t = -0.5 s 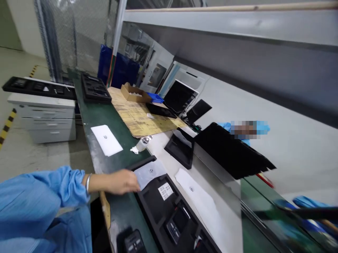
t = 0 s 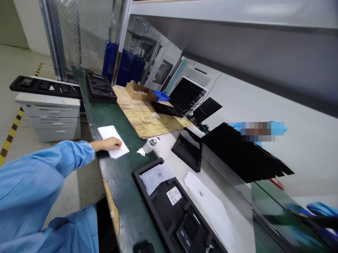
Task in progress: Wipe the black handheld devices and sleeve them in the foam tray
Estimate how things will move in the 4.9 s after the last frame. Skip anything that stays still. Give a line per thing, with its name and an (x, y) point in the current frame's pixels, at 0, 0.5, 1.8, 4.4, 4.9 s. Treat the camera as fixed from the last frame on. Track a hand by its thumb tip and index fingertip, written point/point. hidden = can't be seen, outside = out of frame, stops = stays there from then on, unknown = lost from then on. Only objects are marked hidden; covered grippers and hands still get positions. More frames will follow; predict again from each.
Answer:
translucent white sleeve: (113, 141) (140, 220) (157, 252) (173, 198) (173, 198)
left hand: (122, 150)/(118, 151) (141, 224)/(136, 226) outside/(172, 239) (142, 181)/(144, 182) (123, 151)/(118, 151)

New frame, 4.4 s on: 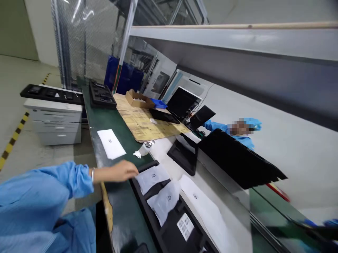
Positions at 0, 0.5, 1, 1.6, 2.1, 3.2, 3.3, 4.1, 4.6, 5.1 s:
black handheld device: hidden hidden hidden outside outside (140, 230) hidden hidden hidden hidden
translucent white sleeve: (111, 143) (111, 143) (132, 211) (133, 235) (134, 230) (145, 222) (145, 222) (191, 231) (187, 226) (187, 226)
left hand: (136, 179)/(138, 180) (121, 152)/(116, 152) (137, 220)/(131, 222) (143, 217)/(138, 224) (124, 242)/(151, 224) (143, 250)/(156, 205) (141, 248)/(153, 200) outside/(227, 232) outside (172, 251)/outside

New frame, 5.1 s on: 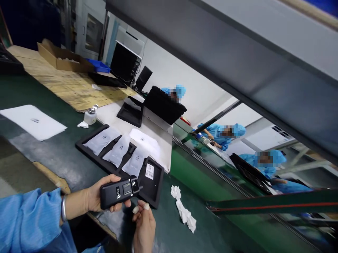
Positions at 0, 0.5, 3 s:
black handheld device: (119, 191) (96, 185) (116, 208)
translucent white sleeve: (33, 121) (33, 121) (92, 183)
left hand: (120, 177)/(130, 196) (97, 170)/(107, 188) (102, 188)/(99, 192)
right hand: (147, 204)/(138, 202) (128, 183)/(113, 185) (110, 215)/(125, 207)

